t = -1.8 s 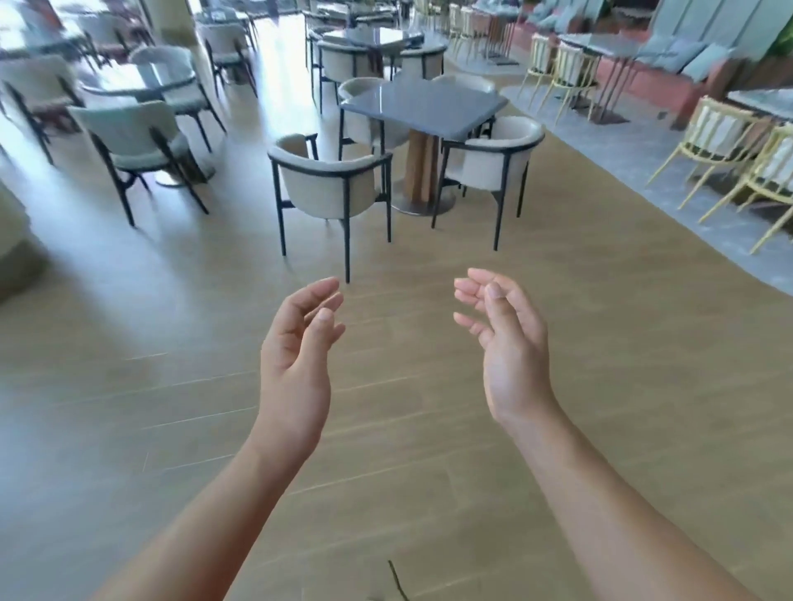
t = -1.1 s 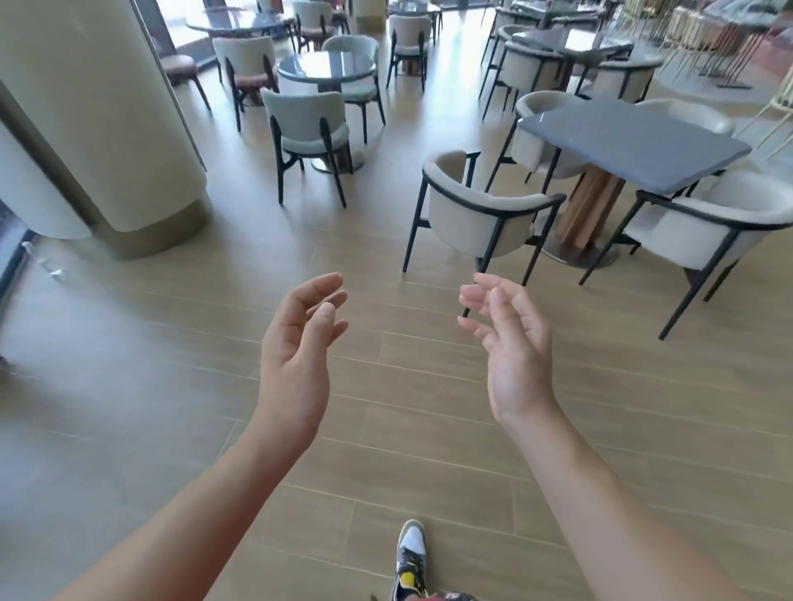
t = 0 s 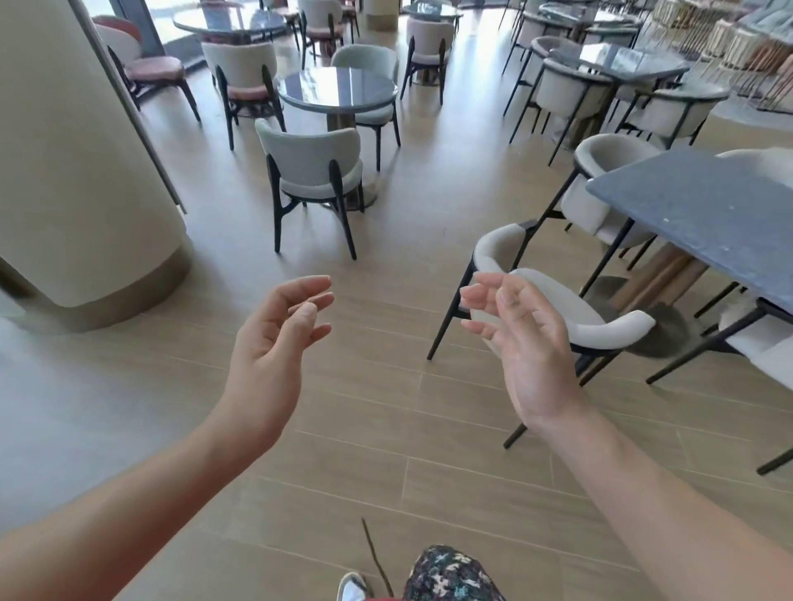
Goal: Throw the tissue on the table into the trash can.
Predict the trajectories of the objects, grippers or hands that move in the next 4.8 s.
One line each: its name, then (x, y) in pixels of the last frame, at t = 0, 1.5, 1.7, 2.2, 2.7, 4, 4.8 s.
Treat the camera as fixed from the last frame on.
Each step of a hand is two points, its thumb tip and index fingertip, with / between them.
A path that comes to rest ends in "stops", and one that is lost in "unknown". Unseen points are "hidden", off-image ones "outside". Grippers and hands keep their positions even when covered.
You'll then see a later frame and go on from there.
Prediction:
left hand: (306, 308)/(328, 286) (395, 46)/(401, 42) (397, 36)/(403, 33) (428, 22)/(433, 19) (442, 1)/outside outside outside
right hand: (501, 283)/(474, 281) (450, 38)/(447, 43) (448, 31)/(446, 37) (470, 22)/(466, 27) outside/(476, 1) outside outside

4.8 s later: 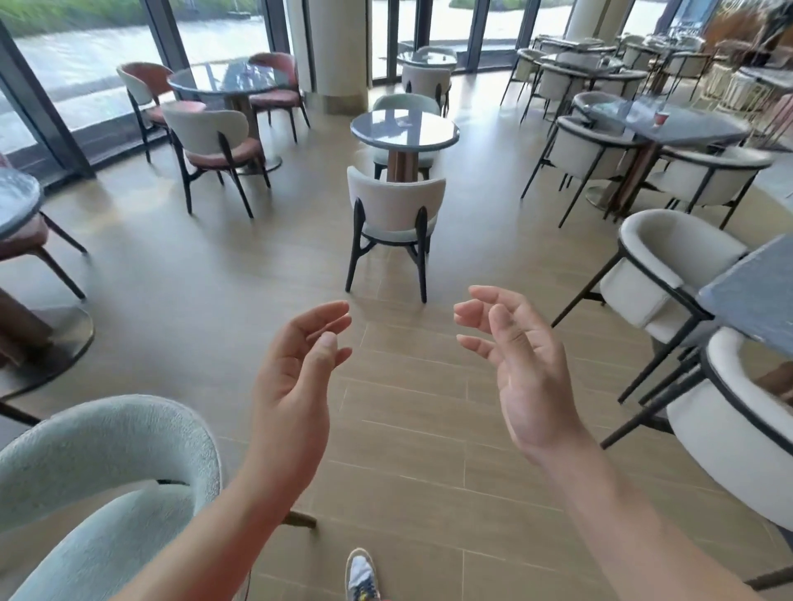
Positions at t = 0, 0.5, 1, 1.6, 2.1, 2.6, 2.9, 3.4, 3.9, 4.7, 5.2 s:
left hand: (326, 336)/(340, 309) (303, 171)/(310, 166) (303, 95)/(305, 93) (281, 80)/(282, 79) (251, 60)/(253, 54) (266, 48)/(268, 43) (285, 45)/(287, 43) (323, 50)/(326, 47) (343, 56)/(347, 55) (380, 114)/(385, 113) (383, 119)/(385, 120)
right hand: (491, 305)/(470, 294) (393, 149)/(387, 159) (359, 74)/(352, 89) (321, 65)/(317, 77) (295, 49)/(292, 54) (302, 46)/(299, 49) (317, 44)/(314, 48) (347, 49)/(348, 52) (362, 53)/(365, 58) (391, 74)/(393, 75) (396, 82)/(401, 87)

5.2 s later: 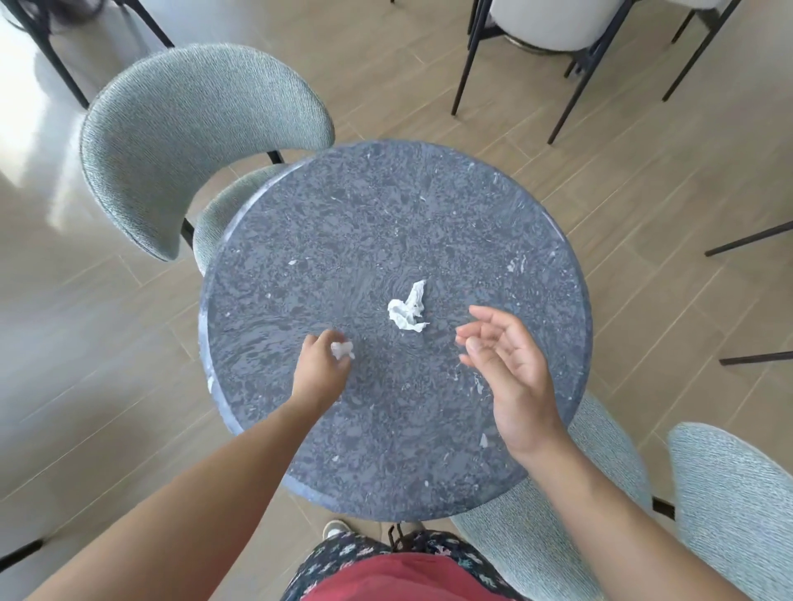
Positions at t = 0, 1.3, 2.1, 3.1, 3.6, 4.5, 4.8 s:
small crumpled white tissue: (342, 351) (293, 356) (352, 360) outside hidden hidden hidden
twisted crumpled white tissue: (408, 309) (400, 312) (529, 352) outside hidden hidden hidden
left hand: (345, 354)/(345, 342) (301, 329)/(311, 311) (362, 328)/(380, 312) outside unknown
right hand: (471, 340)/(468, 312) (409, 315)/(407, 309) (505, 335)/(520, 302) outside unknown

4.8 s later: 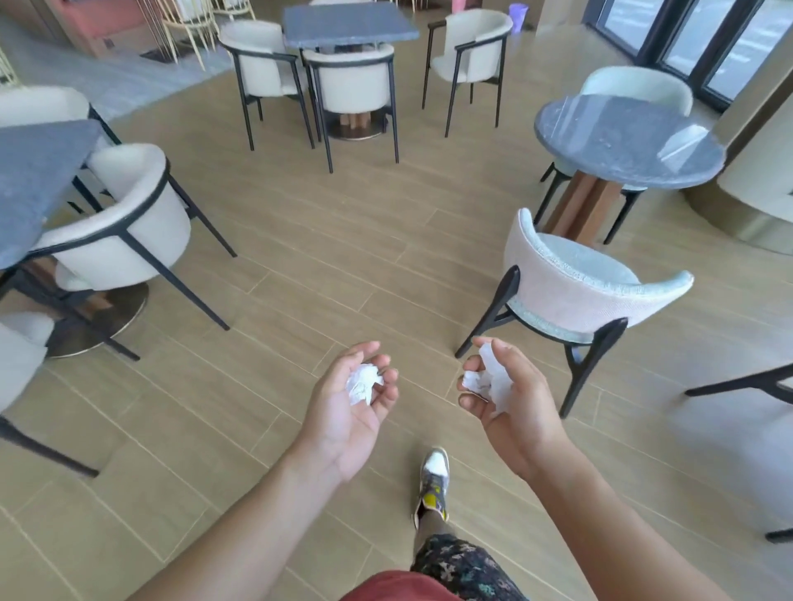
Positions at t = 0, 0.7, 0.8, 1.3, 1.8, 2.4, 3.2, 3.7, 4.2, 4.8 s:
small crumpled white tissue: (363, 383) (396, 140) (396, 126) (401, 64) (437, 38) (485, 3) outside outside outside outside
twisted crumpled white tissue: (489, 378) (476, 135) (473, 123) (461, 62) (483, 43) (530, 8) outside outside outside outside
left hand: (368, 355)/(379, 345) (398, 126)/(405, 121) (399, 114)/(404, 108) (405, 54)/(409, 52) (441, 30)/(445, 30) outside outside outside outside outside
right hand: (489, 346)/(472, 342) (476, 111)/(463, 123) (474, 101)/(462, 112) (464, 45)/(455, 55) (487, 30)/(480, 37) outside/(527, 3) outside outside outside outside

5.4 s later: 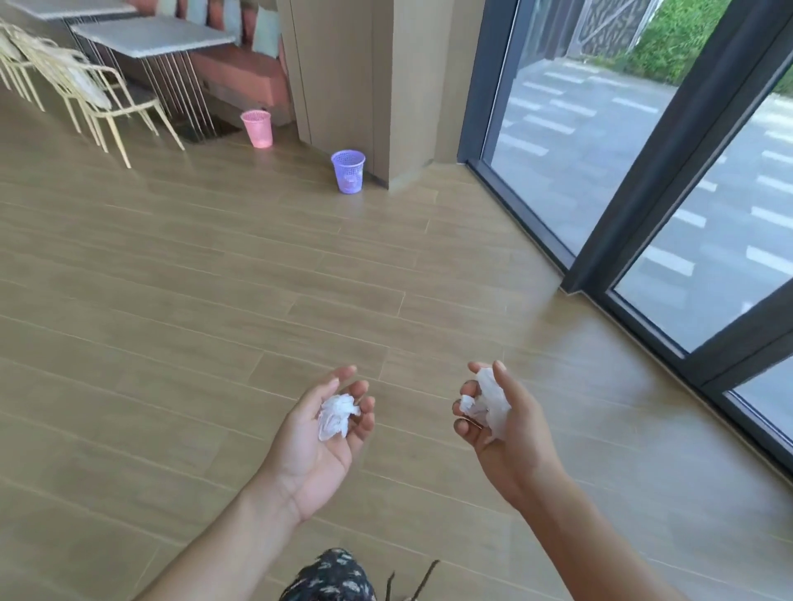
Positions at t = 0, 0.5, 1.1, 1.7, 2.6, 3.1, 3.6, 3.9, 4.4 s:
small crumpled white tissue: (337, 415) (326, 226) (319, 144) (341, 81) (323, 52) (328, 48) (330, 65) (332, 97) (332, 125)
twisted crumpled white tissue: (488, 403) (419, 221) (388, 140) (393, 78) (363, 51) (360, 48) (357, 66) (357, 99) (356, 131)
left hand: (344, 381)/(359, 368) (331, 207)/(338, 204) (320, 133)/(325, 130) (342, 71)/(345, 73) (324, 47)/(327, 46) (328, 45)/(330, 43) (330, 63)/(333, 62) (334, 96)/(336, 95) (335, 123)/(336, 123)
right hand: (489, 365)/(467, 365) (420, 198)/(409, 204) (387, 125)/(380, 132) (392, 65)/(387, 73) (361, 42)/(358, 48) (358, 42)/(355, 46) (356, 62)/(353, 65) (356, 97)/(354, 97) (354, 127)/(354, 130)

